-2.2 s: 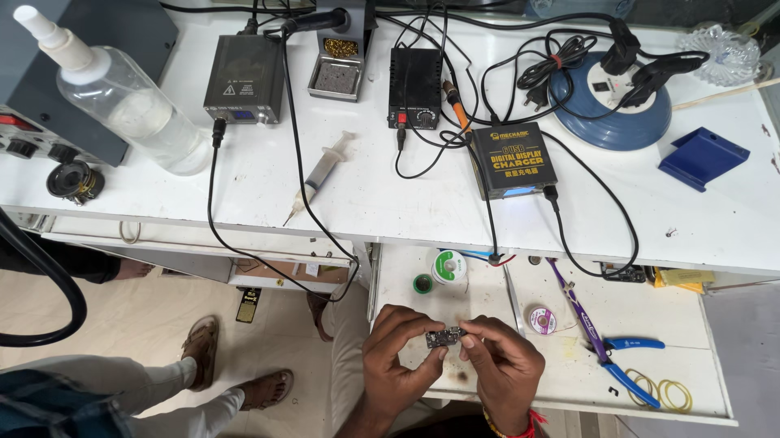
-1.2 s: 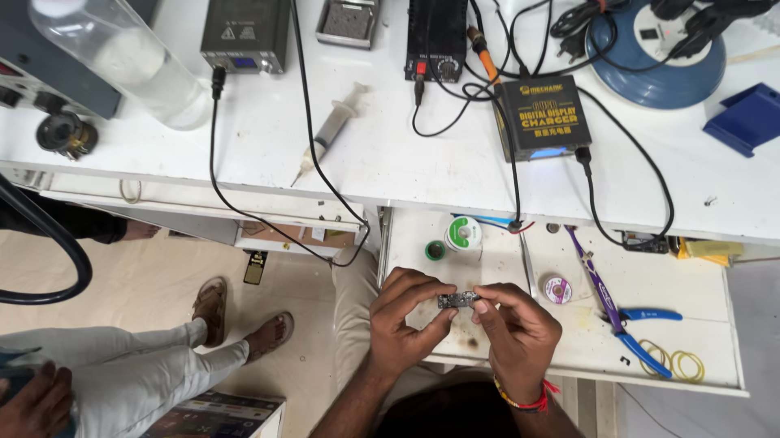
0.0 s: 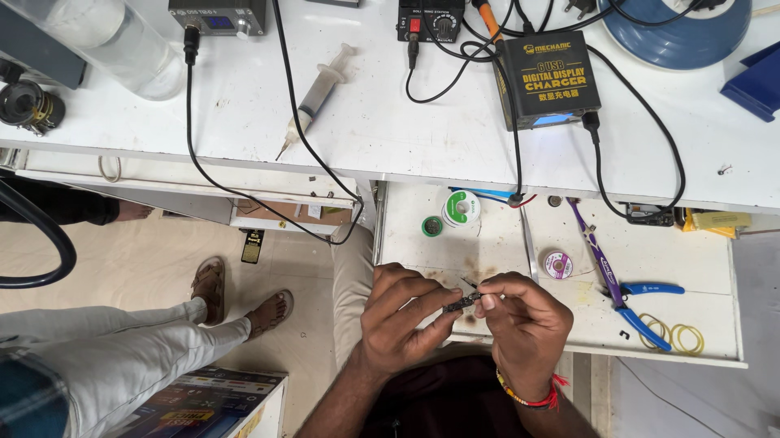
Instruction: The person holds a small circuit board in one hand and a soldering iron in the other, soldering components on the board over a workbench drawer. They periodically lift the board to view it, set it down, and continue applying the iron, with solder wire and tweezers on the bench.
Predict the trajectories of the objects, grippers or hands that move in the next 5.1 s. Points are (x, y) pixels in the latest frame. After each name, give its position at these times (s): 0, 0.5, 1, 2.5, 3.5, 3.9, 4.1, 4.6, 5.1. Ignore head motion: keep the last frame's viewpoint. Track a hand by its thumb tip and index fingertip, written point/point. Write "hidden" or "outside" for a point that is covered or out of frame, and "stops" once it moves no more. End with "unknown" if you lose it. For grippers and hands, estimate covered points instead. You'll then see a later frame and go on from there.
small black circuit board: (462, 302) (462, 303) (461, 302) (458, 301) (457, 302) (458, 302) (459, 300) (429, 267) (420, 266)
left hand: (459, 312)/(455, 292) (457, 313)/(455, 295) (456, 313)/(456, 293) (453, 313)/(451, 292) (454, 311)/(449, 289) (457, 310)/(452, 288) (455, 309)/(450, 290) (415, 279)/(423, 263) (396, 291)/(419, 260)
right hand: (484, 296)/(486, 287) (482, 296)/(483, 288) (483, 295)/(484, 288) (478, 293)/(479, 286) (483, 298)/(479, 288) (487, 299)/(481, 288) (485, 299)/(480, 287) (532, 277)/(531, 266) (541, 278)/(544, 265)

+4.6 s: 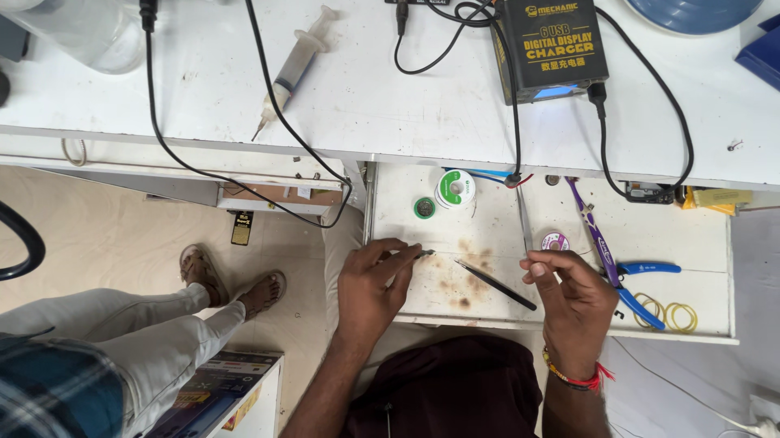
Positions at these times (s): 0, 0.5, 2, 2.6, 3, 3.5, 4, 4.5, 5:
small black circuit board: (423, 253) (414, 252) (266, 319) (381, 259) (427, 254) (429, 248) stops
dark blue soldering iron: hidden hidden (311, 45) (607, 285) (579, 285) (533, 281) stops
left hand: (408, 266)/(417, 249) (389, 278)/(412, 246) (281, 329)/(255, 312) (381, 272)/(371, 253) (422, 267)/(424, 248) (422, 260)/(425, 242) (421, 259)/(421, 242) stops
right hand: (533, 263)/(532, 252) (542, 263)/(545, 249) (244, 48)/(300, 19) (657, 327)/(632, 311) (616, 311)/(603, 297) (515, 271)/(527, 259) stops

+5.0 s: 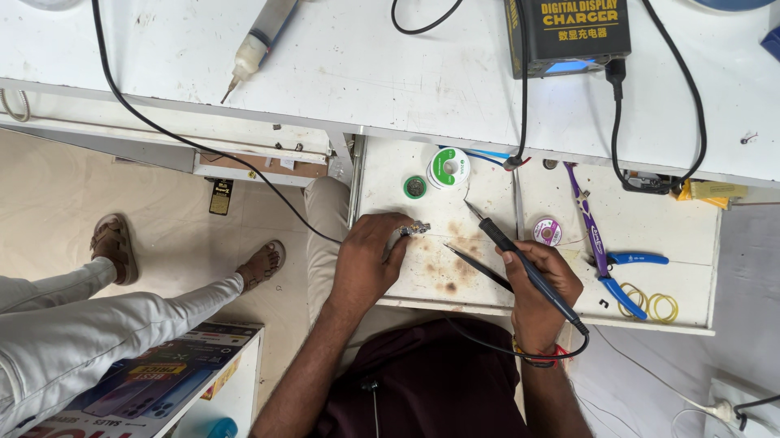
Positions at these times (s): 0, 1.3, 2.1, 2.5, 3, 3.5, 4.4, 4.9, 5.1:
dark blue soldering iron: (523, 264) (484, 292) stops
right hand: (507, 254)/(516, 242) (469, 281)/(481, 266) (467, 283)/(479, 267) (464, 286)/(478, 269) (463, 289)/(475, 271) (462, 288)/(473, 272) (458, 288)/(471, 272) (461, 287)/(474, 271) (464, 285)/(477, 271)

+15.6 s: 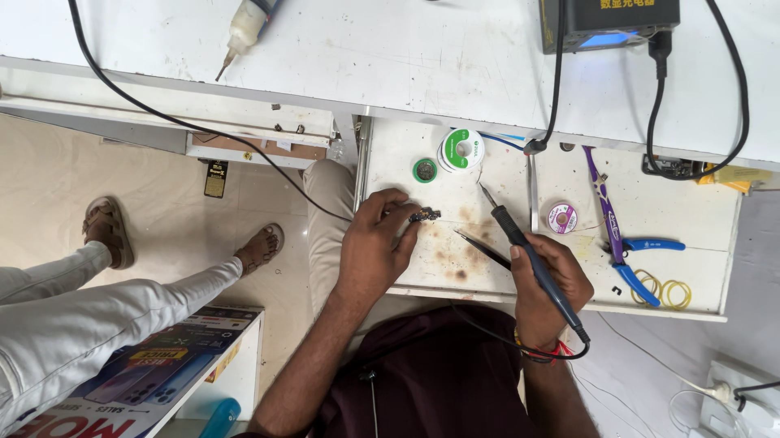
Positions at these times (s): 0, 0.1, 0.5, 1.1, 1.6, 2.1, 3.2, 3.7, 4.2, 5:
dark blue soldering iron: (531, 259) (529, 258) (529, 257) (535, 259) (502, 281) (493, 286) (493, 288) (493, 288) (493, 288) (504, 287)
right hand: (515, 246)/(529, 233) (514, 245)/(529, 232) (513, 244)/(528, 231) (522, 246)/(532, 234) (488, 270)/(498, 258) (479, 274)/(494, 261) (480, 273)/(495, 261) (480, 274)/(494, 262) (478, 274)/(494, 261) (490, 274)/(505, 263)

